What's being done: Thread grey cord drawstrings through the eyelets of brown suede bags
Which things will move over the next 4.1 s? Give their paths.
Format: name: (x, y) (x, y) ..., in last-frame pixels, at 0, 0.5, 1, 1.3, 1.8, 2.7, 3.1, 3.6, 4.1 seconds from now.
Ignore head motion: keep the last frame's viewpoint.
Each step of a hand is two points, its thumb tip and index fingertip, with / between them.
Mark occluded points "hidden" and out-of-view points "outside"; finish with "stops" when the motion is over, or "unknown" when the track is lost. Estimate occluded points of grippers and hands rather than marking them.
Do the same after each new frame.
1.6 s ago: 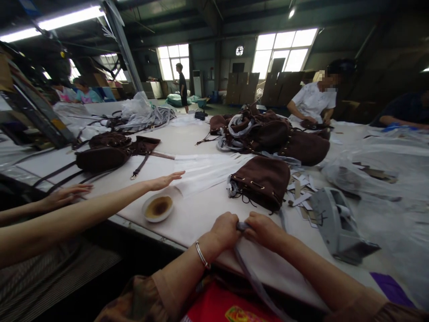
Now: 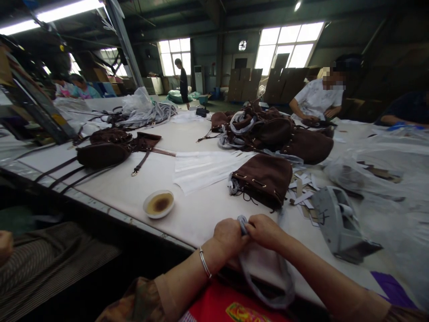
left hand: (250, 237)/(241, 234) (243, 234)/(238, 228) (249, 240)/(238, 233) (245, 236)/(237, 229) (242, 237)/(235, 236) (241, 235)/(236, 228) (248, 238)/(248, 228) (251, 240)/(248, 228) (249, 235)/(247, 227)
right hand: (246, 225)/(250, 232) (250, 229)/(246, 223) (242, 224)/(247, 230) (251, 230)/(248, 225) (242, 228)/(249, 229) (256, 239)/(248, 229) (250, 231)/(249, 233) (251, 232)/(251, 234) (250, 230)/(253, 233)

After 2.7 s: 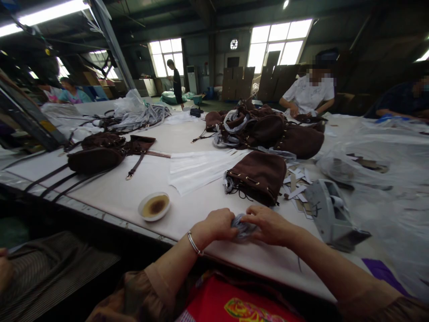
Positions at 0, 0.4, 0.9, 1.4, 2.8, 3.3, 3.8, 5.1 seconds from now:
grey wrapped strap: (243, 227) (243, 222) (243, 219) (243, 217) (243, 220) (244, 220) (245, 212) (256, 221)
small cardboard strip: hidden hidden hidden hidden hidden (310, 177) (271, 220) (271, 215)
left hand: (237, 231)/(232, 225) (244, 234)/(243, 224) (247, 236)/(244, 225) (245, 231)/(243, 223) (233, 225)/(238, 224) (234, 226)/(240, 222) (243, 206)/(245, 210) (255, 218)/(257, 219)
right hand: (252, 234)/(243, 225) (246, 227)/(246, 229) (247, 228)/(247, 230) (245, 227)/(249, 229) (285, 177)/(289, 180) (308, 170)/(298, 173) (275, 225)/(275, 234) (261, 223)/(260, 219)

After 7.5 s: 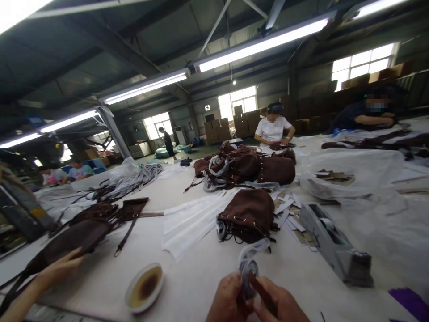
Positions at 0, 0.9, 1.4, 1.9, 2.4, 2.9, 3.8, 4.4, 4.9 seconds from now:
grey wrapped strap: (249, 276) (248, 268) (250, 269) (251, 273) (256, 270) (264, 279) (263, 281) (261, 279) (264, 280)
small cardboard strip: (257, 286) (265, 287) (261, 284) (263, 282) hidden hidden hidden outside outside
left hand: (243, 271)/(252, 284) (241, 264)/(247, 265) (244, 268)/(251, 277) (244, 268)/(252, 273) (258, 282)/(260, 285) (264, 303)/(261, 286) (262, 302)/(258, 288) (264, 301)/(260, 291) (268, 306)/(261, 290)
right hand: (254, 306)/(245, 292) (270, 288)/(277, 307) (262, 285)/(272, 304) (265, 282)/(276, 302) (264, 282)/(267, 296) (268, 298)/(266, 296) (265, 291)/(264, 285) (263, 289)/(260, 281) (263, 288)/(261, 283)

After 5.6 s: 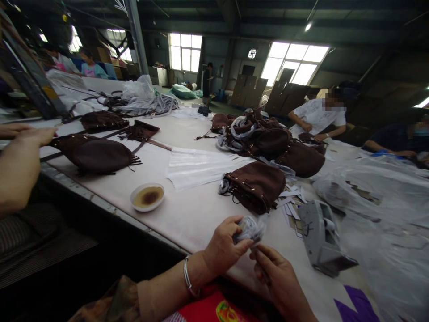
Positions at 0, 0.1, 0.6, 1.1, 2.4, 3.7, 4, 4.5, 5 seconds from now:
grey wrapped strap: (249, 231) (253, 234) (246, 227) (232, 233) (223, 233) (226, 238) (228, 234) (241, 225) (248, 223)
small cardboard strip: (259, 260) (258, 254) (254, 248) (231, 232) hidden (228, 235) (227, 234) (235, 228) (246, 225)
left hand: (249, 244)/(244, 240) (251, 247)/(247, 242) (245, 234)/(241, 234) (232, 244)/(238, 244) (228, 238)/(228, 239) (231, 248)/(230, 250) (232, 243)/(234, 245) (241, 232)/(242, 234) (253, 230)/(240, 238)
right hand: (255, 251)/(251, 248) (257, 249)/(254, 251) (250, 261)/(253, 243) (234, 243)/(228, 244) (228, 229)/(230, 236) (232, 239)/(233, 246) (236, 246)/(225, 234) (255, 249)/(246, 237) (355, 244)/(345, 248)

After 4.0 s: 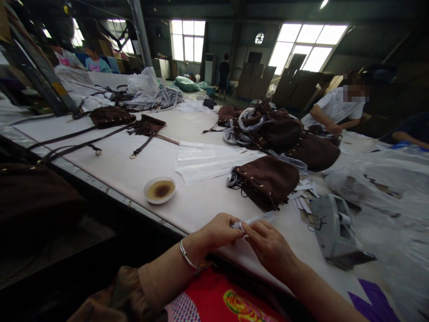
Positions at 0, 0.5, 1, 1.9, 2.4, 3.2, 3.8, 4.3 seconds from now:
grey wrapped strap: (241, 226) (254, 218) (262, 216) (262, 218) (258, 218) (260, 221) (263, 221) (265, 223)
small cardboard strip: (240, 226) (249, 221) (259, 218) (260, 220) (258, 220) (258, 224) (259, 224) (262, 225)
left hand: (246, 234)/(247, 237) (256, 224)/(255, 227) (268, 223)/(253, 231) (265, 223)/(257, 231) (257, 226)/(259, 227) (255, 229)/(260, 228) (264, 226)/(263, 226) (264, 224)/(263, 232)
right hand: (250, 238)/(239, 226) (269, 241)/(261, 230) (374, 238)/(361, 242) (344, 265)/(341, 273) (264, 226)/(264, 238) (260, 225)/(263, 239) (264, 228)/(260, 235) (265, 231)/(264, 239)

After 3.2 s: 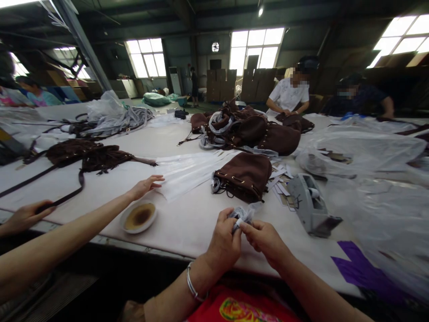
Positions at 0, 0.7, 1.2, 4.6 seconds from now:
grey wrapped strap: (241, 219) (239, 219) (241, 220) (245, 234)
small cardboard strip: (239, 223) (237, 222) (240, 223) (244, 233)
left hand: (237, 229)/(241, 226) (242, 224)/(244, 224) (241, 222)/(244, 229) (238, 192)/(245, 178)
right hand: (241, 224)/(247, 235) (243, 226)/(242, 233) (246, 228)/(246, 236) (250, 237)/(245, 239)

